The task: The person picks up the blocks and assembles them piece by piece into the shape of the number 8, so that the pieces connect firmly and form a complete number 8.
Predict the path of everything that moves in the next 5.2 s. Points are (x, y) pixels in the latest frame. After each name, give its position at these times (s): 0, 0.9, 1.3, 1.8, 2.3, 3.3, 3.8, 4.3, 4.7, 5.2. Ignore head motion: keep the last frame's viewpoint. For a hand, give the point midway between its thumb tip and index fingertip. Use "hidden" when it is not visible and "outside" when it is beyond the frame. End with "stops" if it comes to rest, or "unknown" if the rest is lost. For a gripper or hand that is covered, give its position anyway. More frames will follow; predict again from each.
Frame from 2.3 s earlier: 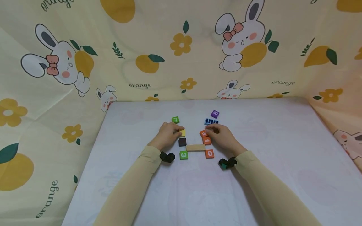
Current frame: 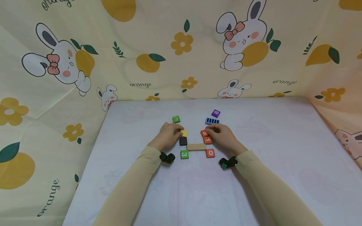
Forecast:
left hand: (187, 132) (187, 132) (187, 132) (187, 132) (187, 132) (187, 131) (187, 131) (178, 124) (169, 127) (169, 130)

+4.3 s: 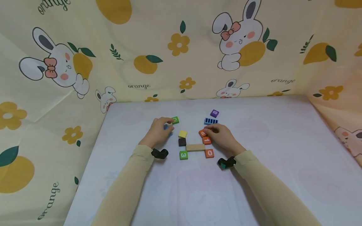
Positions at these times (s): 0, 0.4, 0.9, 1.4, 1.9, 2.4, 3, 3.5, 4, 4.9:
plain light blue rectangular block: (166, 128) (167, 131) (168, 131) (168, 131) (167, 131) (183, 124) (193, 125) (193, 126) stops
left hand: (176, 124) (168, 128) (168, 131) (168, 131) (167, 131) (181, 124) (193, 124) (194, 124) stops

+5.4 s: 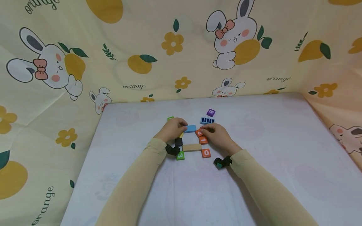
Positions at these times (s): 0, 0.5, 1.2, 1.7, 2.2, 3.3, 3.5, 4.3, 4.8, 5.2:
purple number 8 tile: (210, 112) (210, 112) (210, 112) (210, 112) (210, 112) (210, 113) (210, 113) (210, 112) (213, 112) (214, 123)
left hand: (191, 127) (190, 126) (177, 131) (177, 139) (178, 141) (178, 152) (179, 154) stops
right hand: (204, 130) (204, 130) (204, 130) (204, 129) (205, 129) (216, 111) (215, 112) (216, 112) (218, 112) (219, 124)

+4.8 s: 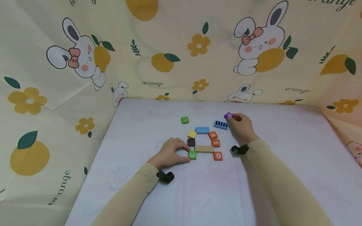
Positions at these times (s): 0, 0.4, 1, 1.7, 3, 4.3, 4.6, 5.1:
purple number 8 tile: (228, 116) (229, 127) (221, 161) (220, 166) stops
left hand: (193, 156) (193, 156) (193, 156) (194, 156) (194, 156) (187, 121) (188, 122) (183, 123)
right hand: (233, 117) (234, 129) (226, 162) (226, 169) stops

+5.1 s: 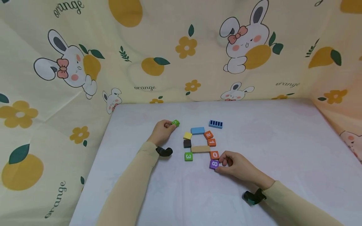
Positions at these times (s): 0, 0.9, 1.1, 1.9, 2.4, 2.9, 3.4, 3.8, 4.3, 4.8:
green letter C tile: (176, 123) (189, 166) stops
left hand: (177, 125) (191, 167) stops

